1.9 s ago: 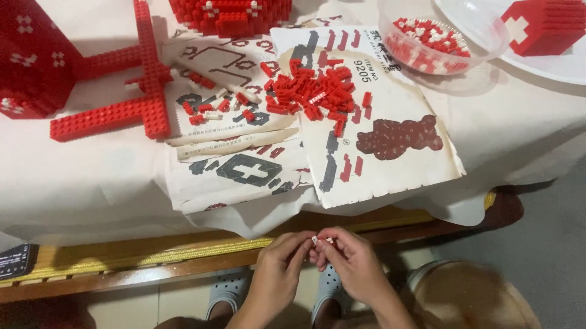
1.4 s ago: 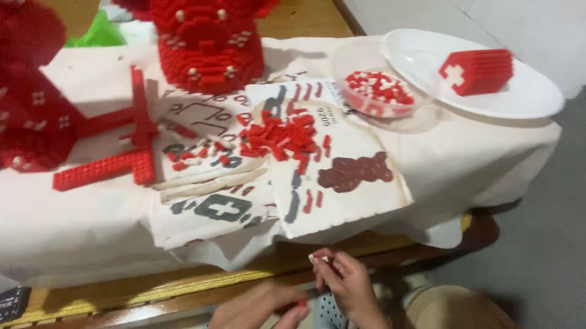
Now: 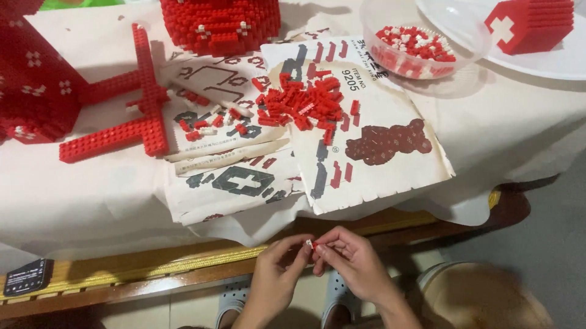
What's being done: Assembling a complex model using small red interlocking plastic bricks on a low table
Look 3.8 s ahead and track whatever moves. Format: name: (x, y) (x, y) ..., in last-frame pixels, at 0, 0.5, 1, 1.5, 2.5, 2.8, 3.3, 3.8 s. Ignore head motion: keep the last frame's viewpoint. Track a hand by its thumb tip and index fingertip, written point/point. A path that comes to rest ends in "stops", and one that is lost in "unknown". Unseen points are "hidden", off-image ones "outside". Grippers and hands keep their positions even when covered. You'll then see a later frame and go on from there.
small red and white brick cluster: (312, 245) (317, 255) (326, 245) (325, 244) (324, 254) stops
left hand: (308, 249)/(313, 240) (301, 240)/(304, 251) (210, 162)/(206, 150) (305, 255)/(309, 243) (317, 256)/(324, 255) stops
right hand: (319, 250)/(317, 251) (322, 260)/(316, 258) (331, 247)/(322, 245) (329, 247)/(328, 244) (326, 252)/(322, 251) (327, 253)/(323, 252) stops

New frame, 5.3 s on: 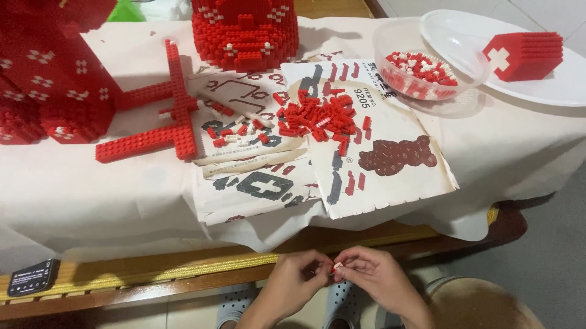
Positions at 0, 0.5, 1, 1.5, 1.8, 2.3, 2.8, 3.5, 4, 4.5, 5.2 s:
small red and white brick cluster: (336, 268) (334, 270) (339, 252) (334, 254) (333, 255) (337, 261) (332, 260) (328, 263) (326, 261) (326, 255) (336, 248)
left hand: (328, 272)/(331, 274) (329, 267)/(333, 269) (326, 261)/(327, 260) (326, 253)/(332, 261) (329, 260)/(330, 264) (333, 264)/(336, 268) (330, 267)/(330, 272) (322, 267)/(325, 272) (320, 265)/(320, 275) (321, 270)/(325, 271) (427, 49)/(412, 73)
right hand: (339, 271)/(335, 265) (336, 274)/(335, 269) (341, 258)/(339, 250) (340, 255)/(336, 247) (338, 259)/(335, 240) (341, 264)/(340, 259) (335, 264)/(330, 262) (331, 266)/(324, 263) (329, 262)/(325, 264) (329, 257)/(325, 254) (335, 252)/(338, 248)

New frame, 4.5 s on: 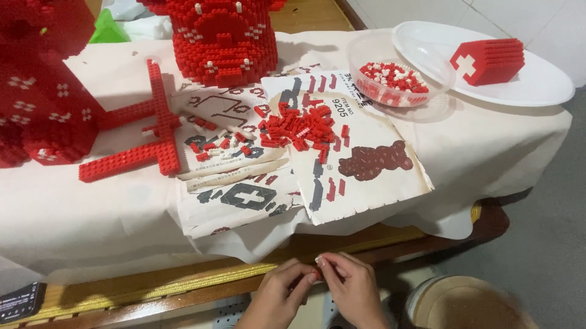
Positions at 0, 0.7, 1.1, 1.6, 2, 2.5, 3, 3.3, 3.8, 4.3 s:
small red and white brick cluster: (318, 261) (328, 254) (330, 251) (318, 265) (310, 261) (313, 263) (311, 262) (309, 265) (443, 43) hidden
left hand: (313, 276)/(317, 277) (403, 60)/(391, 82) (424, 64)/(420, 67) (319, 273)/(320, 260) (308, 268)/(310, 265) (310, 267)/(314, 264) (307, 267)/(312, 259) (301, 259)/(302, 254) (310, 269)/(310, 266) (212, 207)/(213, 193)
right hand: (322, 263)/(318, 260) (327, 258)/(330, 254) (334, 259)/(331, 249) (322, 268)/(315, 264) (317, 266)/(311, 260) (316, 269)/(313, 268) (316, 267)/(311, 266) (312, 268)/(309, 267) (450, 48)/(445, 41) (442, 314)/(429, 299)

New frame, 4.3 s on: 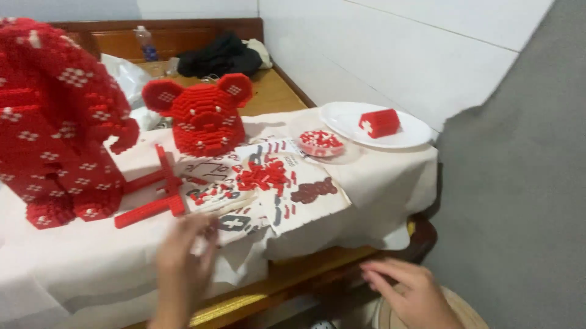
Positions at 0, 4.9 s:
right hand: (369, 277)/(361, 271) (396, 96)/(391, 111)

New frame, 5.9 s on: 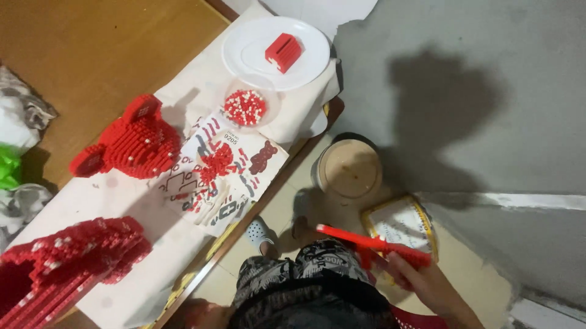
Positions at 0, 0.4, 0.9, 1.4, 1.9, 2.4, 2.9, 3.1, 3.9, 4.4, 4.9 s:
red brick gun-shaped model: (374, 246) (308, 230) (341, 197) (351, 191) (313, 225) (292, 226) (268, 186) (254, 188) (235, 186) (209, 195) (187, 204)
left hand: (236, 306)/(229, 317) (290, 250)/(301, 236) (332, 221)/(336, 211) (296, 208)/(304, 201) (249, 240)/(243, 232) (221, 239)/(224, 228) (188, 202)/(194, 192) (175, 197)/(183, 187) (235, 189)/(239, 198) (209, 201)/(213, 208) (190, 208)/(207, 206)
right hand: (389, 254)/(393, 272) (328, 223)/(323, 246) (373, 195)/(356, 197) (391, 185)/(364, 189) (359, 225)/(347, 212) (332, 232)/(327, 219) (316, 193)/(306, 182) (299, 195)/(290, 191) (261, 179)/(260, 177) (246, 167)/(242, 165) (235, 177)/(234, 178)

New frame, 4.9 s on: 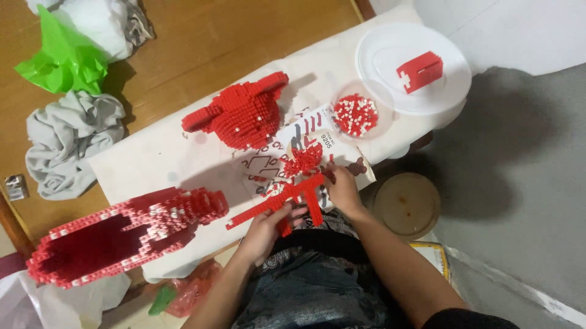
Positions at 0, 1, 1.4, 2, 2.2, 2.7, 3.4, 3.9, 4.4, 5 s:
red brick gun-shaped model: (286, 197) (350, 218) (400, 248) (417, 254) (419, 251) (445, 240) (456, 235) (444, 263) (393, 242) (350, 260)
small red brick: (325, 174) (434, 219) (462, 252) (471, 269) (463, 264) (497, 255) (507, 246) (491, 270) hidden hidden
left hand: (290, 204)/(302, 206) (359, 219)/(377, 216) (414, 255)/(428, 252) (429, 255)/(439, 255) (432, 254)/(441, 252) (456, 244)/(463, 237) (479, 256)/(466, 241) (476, 281)/(472, 266) (402, 249)/(400, 238) (352, 253)/(365, 255)
right hand: (322, 177)/(319, 176) (430, 223)/(430, 214) (474, 262)/(461, 245) (471, 271)/(473, 266) (464, 270)/(466, 268) (496, 263)/(504, 261) (503, 255)/(513, 245) (489, 281)/(483, 260) (445, 260)/(442, 225) (388, 272)/(380, 254)

